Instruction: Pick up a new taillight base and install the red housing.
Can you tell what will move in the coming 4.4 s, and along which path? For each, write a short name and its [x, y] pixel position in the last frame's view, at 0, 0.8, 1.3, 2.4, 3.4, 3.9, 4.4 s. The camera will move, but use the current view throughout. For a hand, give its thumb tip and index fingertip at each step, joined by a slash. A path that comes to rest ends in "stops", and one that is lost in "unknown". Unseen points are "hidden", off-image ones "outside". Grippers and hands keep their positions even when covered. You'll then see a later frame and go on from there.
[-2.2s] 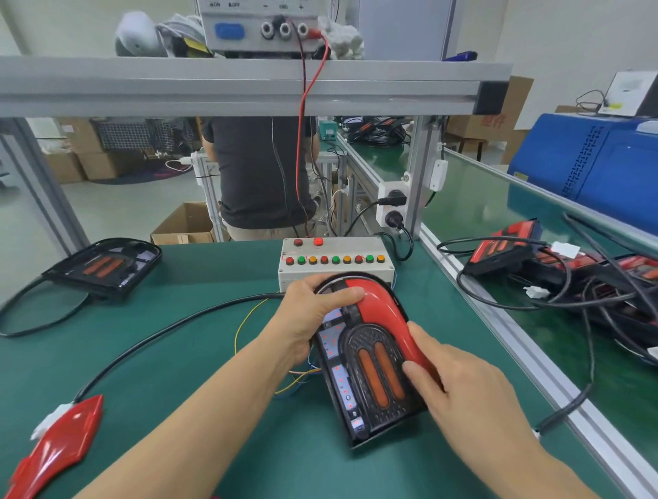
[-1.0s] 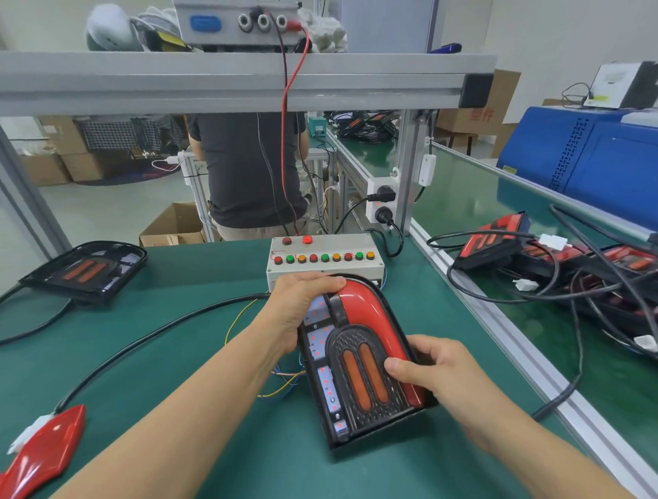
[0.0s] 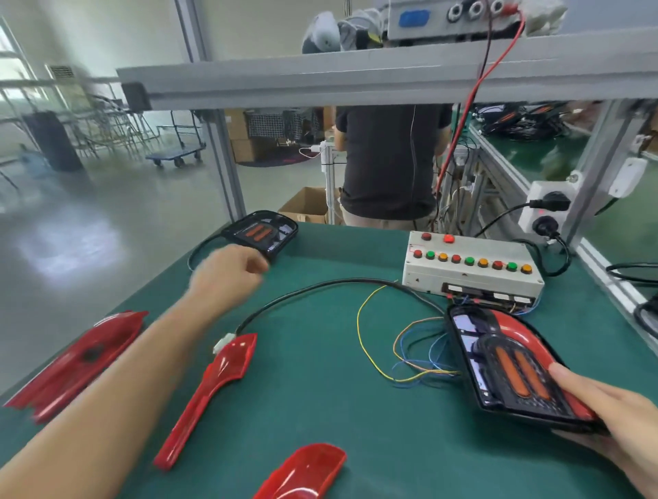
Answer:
black taillight base with cable: [512, 365] [515, 366] [506, 364] [514, 361] [543, 341] [559, 359] [566, 351]
red curved housing piece: [535, 348] [537, 348] [532, 341] [546, 347] [578, 311] [597, 331] [608, 326]
red curved housing piece: [93, 355] [140, 327] [430, 331] [503, 343] [518, 339] [531, 351] [531, 343]
left hand: [253, 277]/[266, 268] [166, 312]/[157, 319] [426, 290]/[429, 286] [465, 301]/[470, 308] [501, 281]/[493, 271] [524, 303]/[511, 279] [527, 310]/[517, 302]
right hand: [548, 379]/[529, 384] [544, 374]/[524, 382] [537, 360]/[526, 361] [496, 376]/[492, 341] [574, 417]/[538, 392] [534, 437]/[507, 410] [527, 402]/[514, 389]

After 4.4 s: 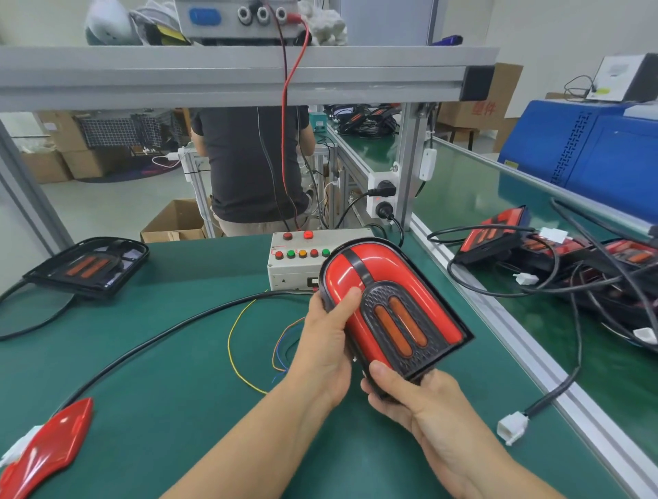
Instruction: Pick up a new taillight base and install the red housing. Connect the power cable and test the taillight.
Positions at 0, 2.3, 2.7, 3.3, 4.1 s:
black taillight base with cable: [393, 317] hidden [368, 334] [401, 330] [423, 307]
red curved housing piece: [415, 288] hidden [399, 321] [428, 316] [449, 292]
red curved housing piece: [355, 321] hidden [344, 336] [368, 329] [388, 304]
left hand: [362, 289]/[357, 283] [123, 291]/[126, 276] [202, 287]/[206, 274] [265, 264]/[269, 249] [287, 293]/[295, 277]

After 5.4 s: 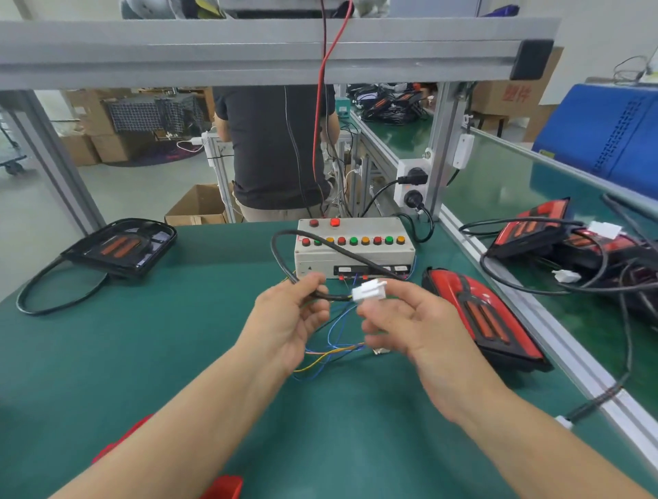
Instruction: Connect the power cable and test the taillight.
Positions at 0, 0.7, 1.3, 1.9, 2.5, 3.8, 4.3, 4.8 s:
black taillight base with cable: [485, 319] [485, 319] [485, 319] [485, 319] [485, 319] [452, 316] stops
red curved housing piece: [504, 311] [504, 311] [504, 311] [504, 311] [504, 311] [489, 302] stops
red curved housing piece: [452, 298] [452, 298] [452, 298] [452, 298] [452, 298] [414, 309] stops
white test connector with colored wires: [379, 349] [369, 337] [322, 272] [355, 292] [357, 303] [380, 331] stops
left hand: [321, 276]/[326, 279] [353, 329]/[369, 320] [307, 275]/[318, 271] [343, 289]/[351, 285] [350, 302]/[359, 298] [291, 265]/[303, 231] [292, 259]/[305, 230] [295, 255]/[305, 232]
right hand: [359, 308]/[362, 288] [434, 261]/[416, 256] [390, 292]/[385, 300] [374, 291]/[369, 297] [364, 299]/[360, 304] [493, 294]/[448, 306] [492, 296]/[452, 304] [491, 296]/[453, 302]

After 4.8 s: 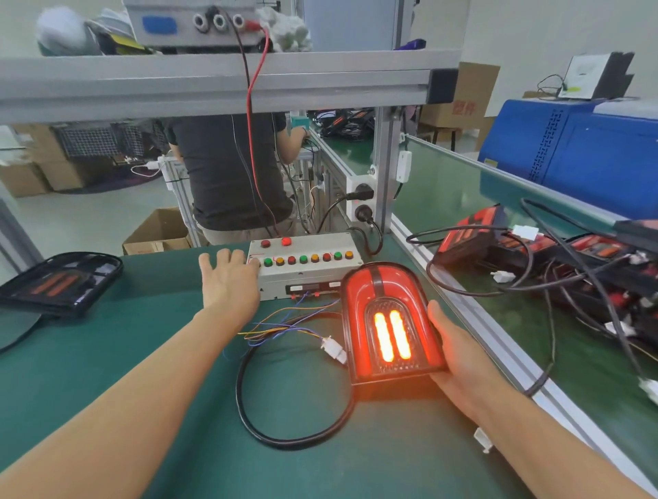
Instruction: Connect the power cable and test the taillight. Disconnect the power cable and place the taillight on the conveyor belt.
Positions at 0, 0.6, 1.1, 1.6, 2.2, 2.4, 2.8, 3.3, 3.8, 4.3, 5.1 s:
black taillight base with cable: [391, 327] [394, 322] [400, 322] [397, 323] [398, 323] [399, 321] [399, 321] [401, 324] [411, 327] [400, 323] [419, 327]
red curved housing piece: [418, 314] [421, 308] [427, 310] [425, 311] [426, 311] [427, 309] [427, 310] [430, 312] [438, 317] [437, 315] [436, 311]
red curved housing piece: [357, 322] [362, 318] [363, 315] [362, 316] [363, 316] [363, 314] [363, 313] [366, 314] [377, 323] [392, 316] [394, 318]
white test connector with colored wires: [330, 346] [330, 346] [330, 346] [330, 346] [330, 346] [330, 346] [330, 346] [330, 346] [330, 346] [332, 342] [281, 328]
left hand: [244, 278]/[255, 253] [329, 290]/[339, 245] [330, 289]/[332, 244] [317, 292]/[334, 246] [317, 293]/[335, 246] [320, 292]/[335, 245] [328, 282]/[340, 245] [327, 281]/[341, 246] [317, 280]/[339, 245] [335, 339]/[346, 331] [270, 332]/[292, 322]
right hand: [428, 303]/[397, 312] [432, 300]/[403, 309] [435, 299]/[409, 306] [437, 300]/[408, 308] [436, 301]/[408, 311] [436, 300]/[406, 309] [435, 301]/[407, 311] [436, 304]/[410, 312] [443, 309]/[425, 317] [388, 305]/[393, 293] [431, 292]/[457, 313]

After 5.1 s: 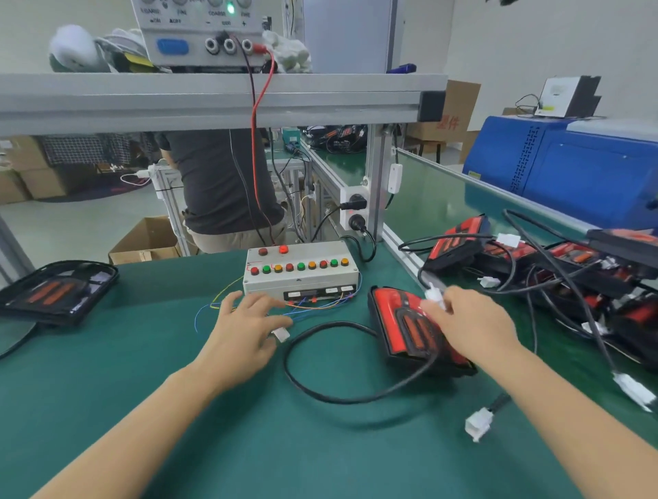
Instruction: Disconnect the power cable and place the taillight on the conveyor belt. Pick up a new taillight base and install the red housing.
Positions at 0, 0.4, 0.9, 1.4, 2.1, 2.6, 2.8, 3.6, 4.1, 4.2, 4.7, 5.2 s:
black taillight base with cable: [413, 329] [409, 331] [444, 274] [562, 192] [520, 233] [532, 233] [538, 233] stops
red curved housing piece: [430, 314] [426, 309] [467, 249] [607, 174] hidden hidden hidden hidden hidden hidden hidden hidden
red curved housing piece: [390, 321] [384, 322] [408, 267] [537, 183] hidden hidden hidden hidden hidden hidden hidden hidden
black taillight base with cable: [56, 292] [56, 292] [56, 292] [56, 292] [56, 292] [56, 292] [56, 292] [56, 292] [55, 289] [58, 289] [120, 277] [272, 310]
white test connector with colored wires: [281, 333] [315, 361] stops
left hand: [271, 337]/[292, 327] [303, 363]/[317, 365] [312, 349]/[318, 317] [324, 344]/[344, 317] [328, 340]/[325, 333] [317, 349]/[313, 347] [316, 359]/[311, 355] [110, 325]/[99, 279] [51, 326]/[64, 311] [51, 321]/[64, 308] [113, 320]/[97, 309] [276, 359]/[276, 356]
right hand: [424, 295]/[449, 315] [417, 326]/[443, 348] [452, 270]/[443, 283] [578, 177]/[584, 201] [526, 221]/[525, 202] [489, 236]/[487, 194] [380, 311]/[366, 285] [338, 352]/[347, 382] [335, 352]/[344, 380] [336, 353]/[343, 380] [332, 360]/[346, 378] [292, 307]/[275, 305]

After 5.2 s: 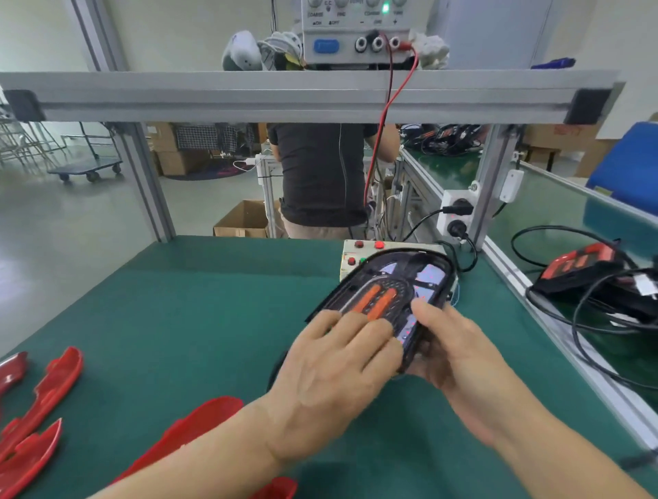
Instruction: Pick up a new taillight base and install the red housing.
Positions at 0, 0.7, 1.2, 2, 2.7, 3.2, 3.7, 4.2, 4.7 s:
black taillight base with cable: [386, 300] [440, 379] [433, 382] [434, 376] [428, 389] [439, 391] [435, 392] [433, 368] [429, 363]
red curved housing piece: [280, 489] [277, 478] [321, 357] [471, 319] [446, 345] [458, 350] [457, 351] [450, 338] [443, 337]
left hand: [387, 348]/[389, 345] [281, 497]/[296, 444] [324, 318]/[330, 281] [391, 294]/[392, 296] [416, 306]/[410, 308] [428, 304]/[426, 307] [427, 309]/[425, 312] [357, 310]/[361, 300] [186, 317]/[187, 290]
right hand: [407, 302]/[385, 296] [474, 368]/[446, 361] [459, 362]/[431, 363] [496, 354]/[482, 354] [461, 387]/[448, 344] [470, 400]/[453, 388] [465, 401]/[455, 389] [461, 370]/[447, 383] [466, 370]/[446, 366]

